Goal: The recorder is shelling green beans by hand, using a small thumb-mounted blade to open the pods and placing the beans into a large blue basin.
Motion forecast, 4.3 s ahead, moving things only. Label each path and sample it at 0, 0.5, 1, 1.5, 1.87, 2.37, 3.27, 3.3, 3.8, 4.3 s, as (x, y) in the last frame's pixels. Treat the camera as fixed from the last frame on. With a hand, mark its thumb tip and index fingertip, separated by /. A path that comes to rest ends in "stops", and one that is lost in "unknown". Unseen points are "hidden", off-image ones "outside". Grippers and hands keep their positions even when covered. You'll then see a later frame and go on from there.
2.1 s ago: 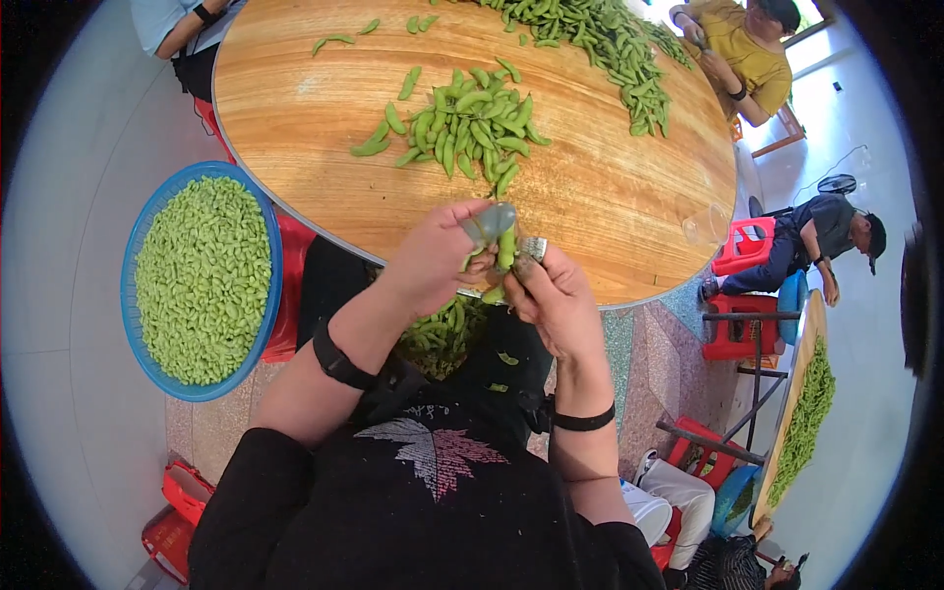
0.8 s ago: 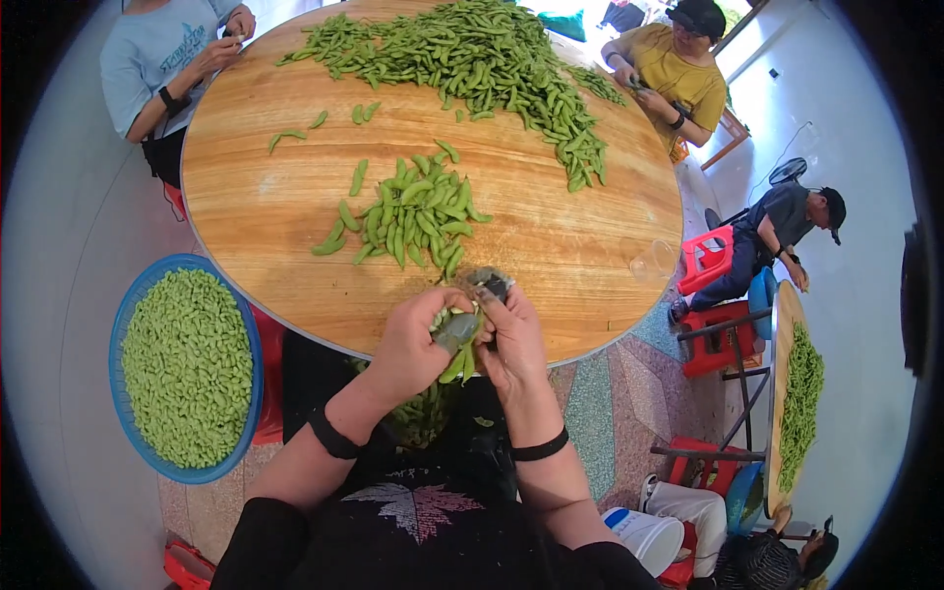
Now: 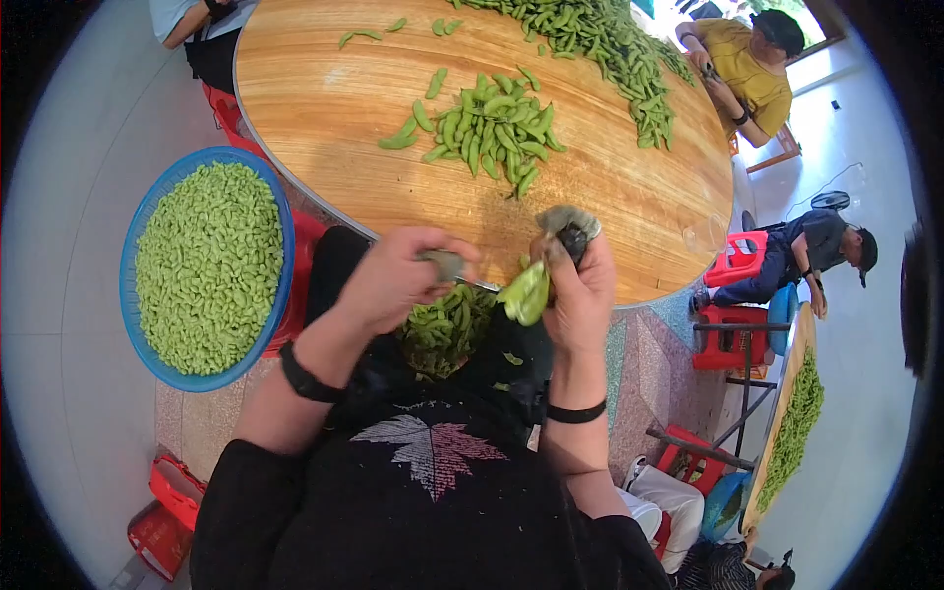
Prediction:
green bean pod: hidden (532, 185) (507, 249) (510, 241) (511, 253) (514, 236) (491, 215) (490, 214) (477, 207) hidden
small black-handled blade: hidden (541, 193) (538, 230) (533, 278) (523, 276) (544, 261) (498, 256) (497, 256) (514, 252) (567, 225)
left hand: (449, 271)/(471, 256) (196, 233)/(194, 197) (492, 264)/(519, 235) (506, 219)/(510, 219) (512, 234)/(520, 234) (512, 246)/(521, 221) (484, 211)/(482, 175) (485, 215)/(483, 178) (464, 195)/(467, 174) (434, 187)/(432, 158)
right hand: (535, 257)/(534, 234) (531, 198)/(552, 203) (524, 253)/(518, 260) (536, 255)/(512, 260) (522, 261)/(505, 265) (532, 253)/(525, 254) (493, 247)/(506, 251) (491, 248)/(504, 252) (477, 248)/(498, 236) (538, 231)/(550, 223)

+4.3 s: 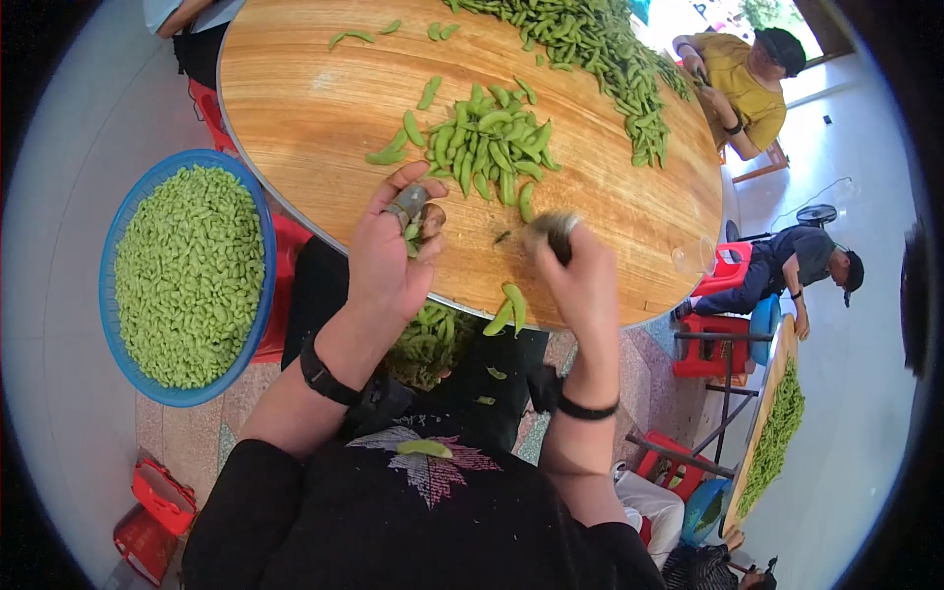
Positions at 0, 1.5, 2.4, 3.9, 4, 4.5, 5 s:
green bean pod: (527, 202) (510, 237) (523, 284) hidden hidden hidden hidden
green bean pod: hidden hidden hidden (513, 271) (511, 266) (517, 240) (510, 241)
small black-handled blade: (559, 245) (540, 265) hidden (533, 304) (525, 297) (525, 285) (525, 274)
left hand: (421, 204)/(420, 171) (513, 238)/(517, 220) (480, 257)/(495, 239) (504, 250)/(519, 239) (508, 249)/(523, 238) (514, 240)/(517, 224) (501, 240)/(511, 218)
right hand: (529, 251)/(541, 242) (525, 253)/(523, 248) (532, 259)/(534, 242) (530, 270)/(511, 262) (525, 272)/(506, 264) (533, 252)/(519, 256) (512, 265)/(522, 272)

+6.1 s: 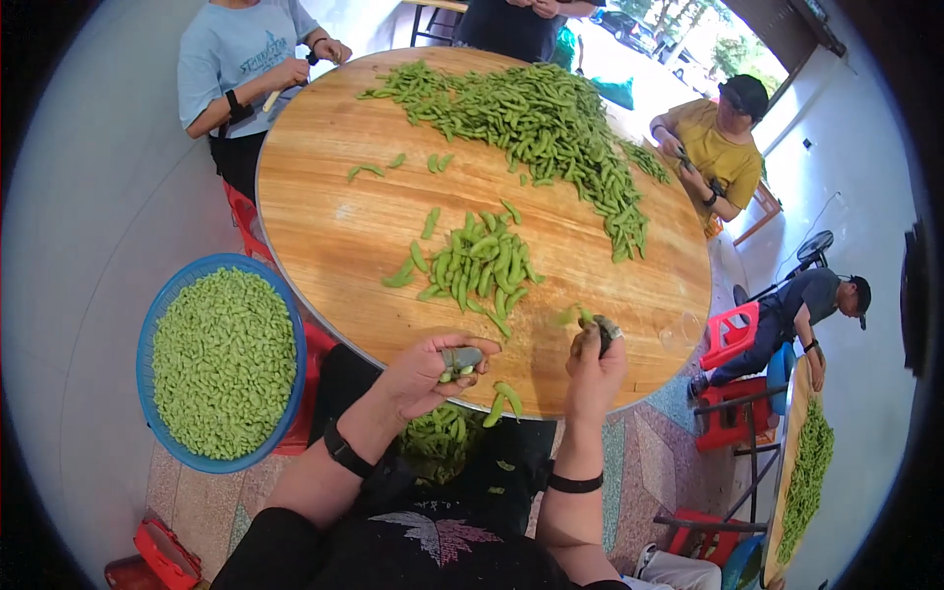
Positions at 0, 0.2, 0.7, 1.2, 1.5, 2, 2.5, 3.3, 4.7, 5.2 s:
green bean pod: hidden hidden (493, 350) (496, 359) (487, 343) (488, 343) (483, 315) hidden hidden hidden
green bean pod: hidden hidden hidden hidden hidden hidden hidden (503, 315) (485, 351) (499, 367)
small black-handled blade: (603, 339) (544, 338) (514, 385) (514, 390) (521, 373) (525, 371) (510, 356) hidden (517, 370) (533, 359)
left hand: (473, 360)/(494, 346) (487, 347)/(503, 332) (484, 349)/(490, 332) (486, 360)/(493, 341) (492, 365)/(489, 350) (497, 361)/(501, 349) (485, 369)/(488, 334) (466, 330)/(464, 312) (499, 348)/(487, 342) (504, 344)/(508, 339)
right hand: (585, 328)/(580, 322) (532, 331)/(532, 329) (515, 357)/(498, 362) (509, 365)/(495, 366) (509, 368)/(511, 372) (514, 364)/(514, 362) (490, 356)/(496, 351) (520, 330)/(508, 331) (507, 361)/(503, 360) (519, 355)/(515, 352)

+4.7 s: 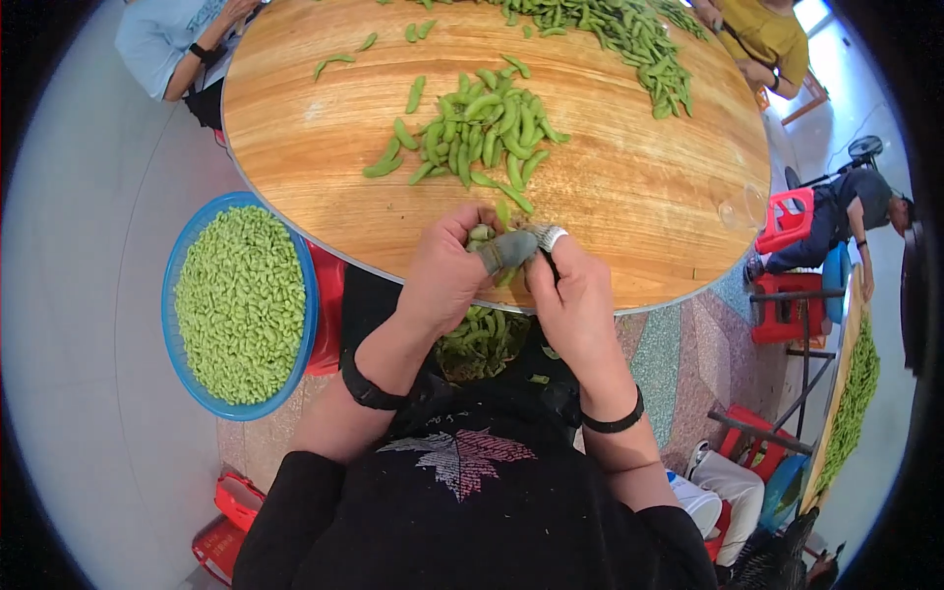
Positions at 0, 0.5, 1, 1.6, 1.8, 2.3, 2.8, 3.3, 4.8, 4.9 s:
green bean pod: (506, 243) (528, 260) (525, 282) hidden hidden hidden hidden hidden hidden hidden
green bean pod: (515, 196) (515, 196) (515, 196) (518, 198) (523, 201) (484, 254) (477, 266) (462, 261) hidden hidden
green bean pod: hidden hidden hidden hidden (483, 183) (483, 183) (483, 183) (484, 180) (488, 275) (487, 274)
small black-handled blade: (549, 264) (569, 248) (554, 251) (558, 217) (572, 222) (529, 306) (523, 303) (517, 189) (528, 307) (526, 308)
left hand: (521, 238)/(507, 231) (530, 232)/(536, 224) (462, 285)/(465, 266) (267, 310)/(251, 289) (426, 268)/(425, 235) (489, 244)/(480, 241) (486, 264)/(481, 258) (454, 278)/(472, 232) (479, 257)/(493, 249) (483, 253)/(496, 246)
right hand: (535, 253)/(531, 251) (550, 244)/(546, 240) (540, 262)/(536, 255) (547, 217)/(563, 205) (550, 218)/(550, 220) (525, 268)/(505, 282) (511, 269)/(495, 273) (505, 194)/(520, 190) (522, 270)/(497, 271) (519, 269)/(494, 270)

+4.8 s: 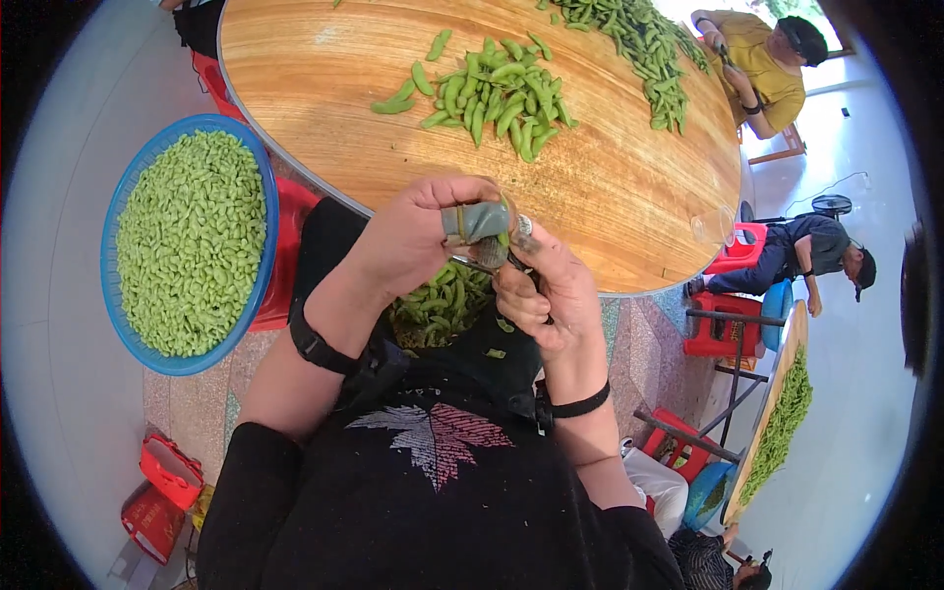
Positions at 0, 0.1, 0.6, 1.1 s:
green bean pod: (504, 229) (503, 229) (499, 232) (506, 203)
small black-handled blade: (527, 271) (524, 272) (523, 270) (536, 253)
right hand: (525, 233)/(500, 229) (522, 232)/(497, 228) (523, 233)/(497, 221) (529, 206)/(510, 207)

